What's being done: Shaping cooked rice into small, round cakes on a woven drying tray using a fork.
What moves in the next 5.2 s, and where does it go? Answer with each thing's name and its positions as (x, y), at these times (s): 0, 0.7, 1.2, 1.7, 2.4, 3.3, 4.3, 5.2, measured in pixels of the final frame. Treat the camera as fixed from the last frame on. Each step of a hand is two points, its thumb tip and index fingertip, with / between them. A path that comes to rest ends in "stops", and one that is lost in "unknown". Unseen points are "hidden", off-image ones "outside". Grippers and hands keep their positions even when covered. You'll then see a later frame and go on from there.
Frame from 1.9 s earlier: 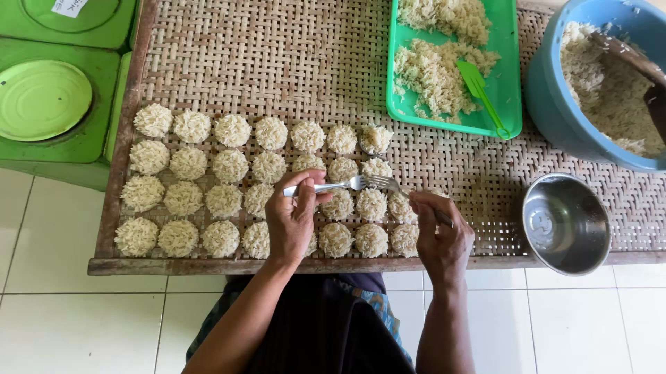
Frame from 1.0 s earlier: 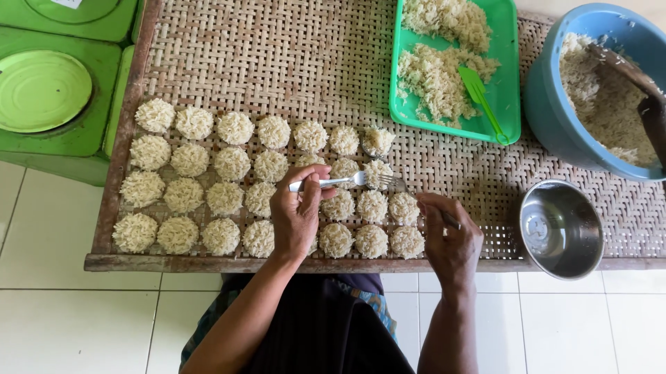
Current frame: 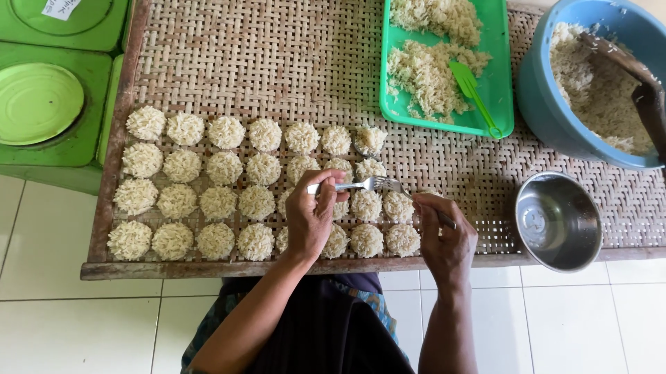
metal fork: (347, 186) (322, 163) (315, 163) (318, 163) (321, 168) (324, 169) stops
metal fork: (418, 201) (400, 169) (391, 177) (396, 168) (413, 179) (416, 179) (423, 187) (402, 174)
left hand: (332, 179)/(342, 173) (309, 158)/(318, 148) (301, 159)/(312, 150) (305, 156)/(314, 147) (306, 160)/(318, 153) stops
right hand: (428, 203)/(421, 202) (412, 172)/(406, 169) (403, 182)/(396, 179) (407, 171)/(401, 168) (426, 181)/(419, 178) (428, 183)/(421, 180) (432, 188)/(425, 186) (413, 176)/(406, 175)

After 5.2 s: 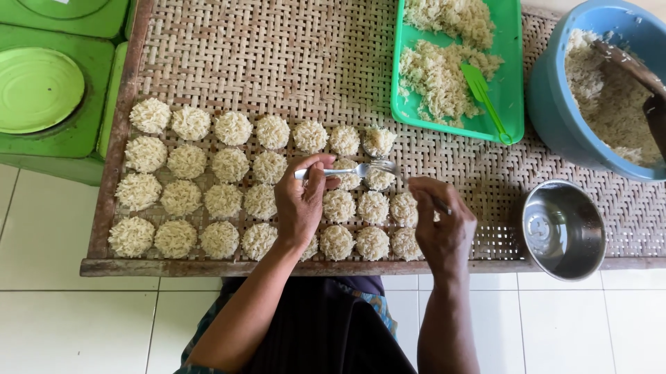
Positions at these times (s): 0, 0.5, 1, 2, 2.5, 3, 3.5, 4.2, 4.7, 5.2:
metal fork: (335, 171) (332, 165) (346, 159) (344, 139) (343, 137) (365, 129) (373, 130) (347, 127) (340, 134) (341, 140)
metal fork: (412, 184) (409, 178) (440, 176) (431, 159) (447, 161) (451, 162) (436, 164) (417, 146) (424, 152) (422, 153)
left hand: (319, 165)/(330, 158) (316, 159)/(327, 149) (330, 152)/(342, 144) (330, 130)/(340, 122) (327, 129)/(338, 120) (352, 121)/(363, 113) (360, 120)/(370, 112) (333, 118)/(343, 111) (329, 126)/(338, 118) (326, 131)/(335, 123)
right hand: (424, 186)/(416, 184) (422, 180)/(411, 176) (452, 180)/(445, 175) (443, 167)/(437, 162) (461, 166)/(452, 164) (460, 167)/(453, 162) (443, 171)/(437, 167) (432, 156)/(424, 153) (437, 157)/(428, 154) (437, 159)/(428, 158)

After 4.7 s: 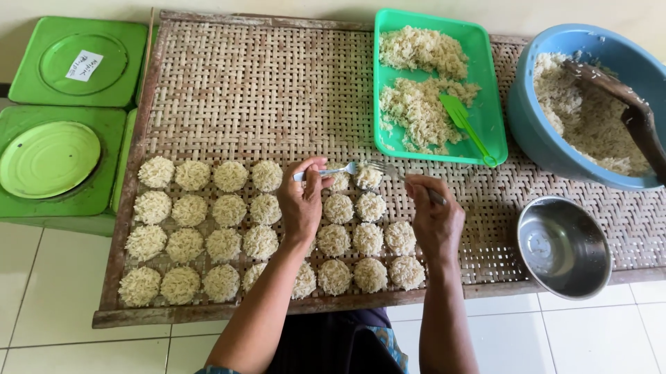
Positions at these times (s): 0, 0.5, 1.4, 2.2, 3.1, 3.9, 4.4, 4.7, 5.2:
metal fork: (327, 172) (327, 178) (322, 176) (309, 168) (289, 171) (296, 179) (311, 184) (330, 186) (328, 187)
metal fork: (407, 181) (404, 183) (387, 178) (384, 169) (367, 172) (382, 181) (402, 190) stops
left hand: (316, 166)/(323, 158) (313, 171)/(321, 163) (307, 174)/(315, 166) (295, 165)/(303, 154) (276, 168)/(282, 157) (280, 177)/(286, 165) (295, 180)/(303, 170) (315, 180)/(324, 173) (311, 183)/(321, 175)
right hand: (420, 185)/(411, 182) (418, 187)/(410, 187) (394, 182)/(386, 181) (393, 172)/(388, 169) (375, 174)/(368, 173) (391, 182)/(383, 183) (417, 195)/(408, 196) (419, 195)/(411, 197) (414, 198)/(405, 198)

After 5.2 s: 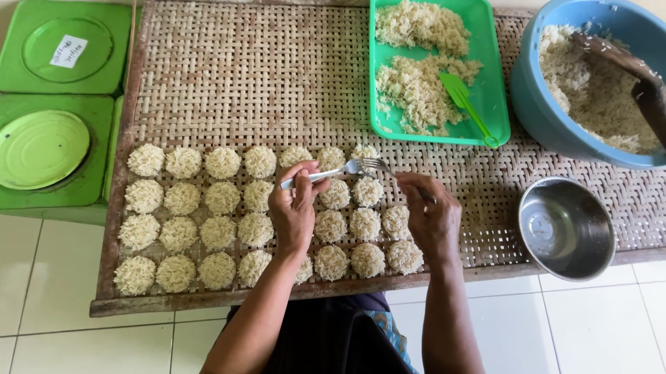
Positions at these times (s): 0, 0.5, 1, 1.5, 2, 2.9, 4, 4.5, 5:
metal fork: (324, 175) (326, 179) (306, 165) (308, 170) (316, 174) (326, 150) (309, 165) (314, 163) (312, 170)
metal fork: (400, 178) (405, 182) (397, 187) (385, 188) (406, 184) (395, 162) (407, 173) (387, 168) (398, 182)
left hand: (306, 171)/(315, 162) (309, 175)/(320, 166) (283, 161)/(293, 150) (290, 167)/(299, 156) (298, 168)/(307, 159) (309, 147)/(318, 138) (291, 160)/(299, 148) (299, 160)/(307, 150) (294, 166)/(302, 156)
right hand: (412, 184)/(403, 184) (419, 188)/(412, 185) (411, 194)/(402, 192) (395, 196)/(387, 194) (419, 192)/(411, 190) (405, 170)/(397, 169) (422, 179)/(413, 178) (399, 174)/(390, 174) (411, 187)/(404, 188)

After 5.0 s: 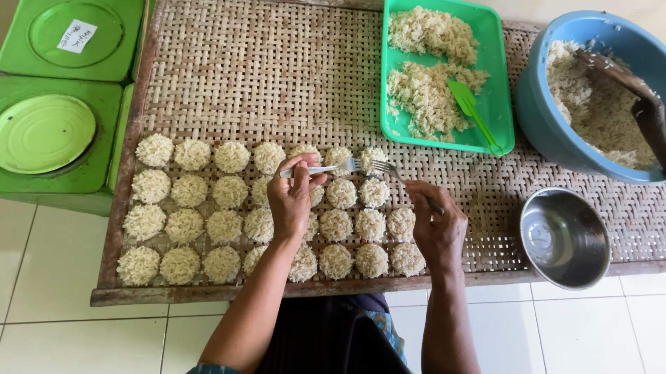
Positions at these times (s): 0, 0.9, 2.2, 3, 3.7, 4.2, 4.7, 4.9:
metal fork: (323, 169) (327, 160) (318, 155) (334, 163) (327, 172) (321, 176) (319, 189) (316, 188)
metal fork: (407, 185) (398, 171) (396, 166) (408, 170) (422, 187) (422, 192) (405, 201) (405, 206)
left hand: (305, 164)/(313, 155) (310, 155)/(318, 147) (301, 151)/(309, 141) (317, 157)/(326, 149) (310, 164)/(319, 156) (304, 169)/(313, 159) (297, 182)/(307, 174) (296, 183)/(306, 174)
right hand: (420, 190)/(412, 191) (412, 179)/(403, 177) (405, 171)/(397, 171) (422, 179)/(414, 177) (433, 193)/(425, 192) (437, 200)/(428, 197) (416, 209)/(407, 209) (416, 214)/(409, 212)

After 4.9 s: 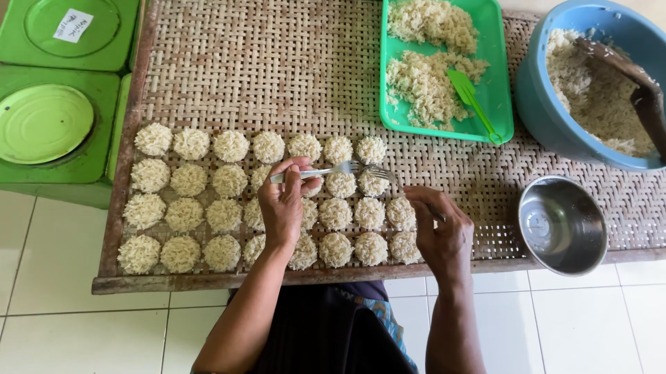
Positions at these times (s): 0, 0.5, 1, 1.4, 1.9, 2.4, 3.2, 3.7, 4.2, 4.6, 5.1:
metal fork: (316, 173) (316, 174) (321, 175) (337, 184) (318, 150) (320, 146) (395, 175) (556, 197) (582, 205) (562, 162) (600, 190)
metal fork: (406, 190) (402, 210) (420, 208) (419, 202) (405, 169) (403, 160) (435, 180) (591, 220) (573, 219) (567, 185) (596, 203)
left hand: (297, 168)/(306, 159) (298, 169)/(306, 160) (301, 168)/(311, 160) (319, 176)/(330, 170) (302, 145)/(310, 135) (305, 141)/(313, 131) (417, 171)/(428, 156) (583, 202)/(584, 199) (586, 199)/(588, 199) (564, 152)/(561, 159) (605, 194)/(600, 197)
right hand: (417, 198)/(409, 196) (406, 211)/(396, 211) (435, 215)/(426, 213) (431, 208)/(423, 210) (418, 176)/(410, 174) (411, 165)/(403, 163) (419, 171)/(425, 168) (577, 214)/(590, 203) (569, 241)/(576, 224) (583, 235)/(582, 230) (582, 231)/(582, 222)

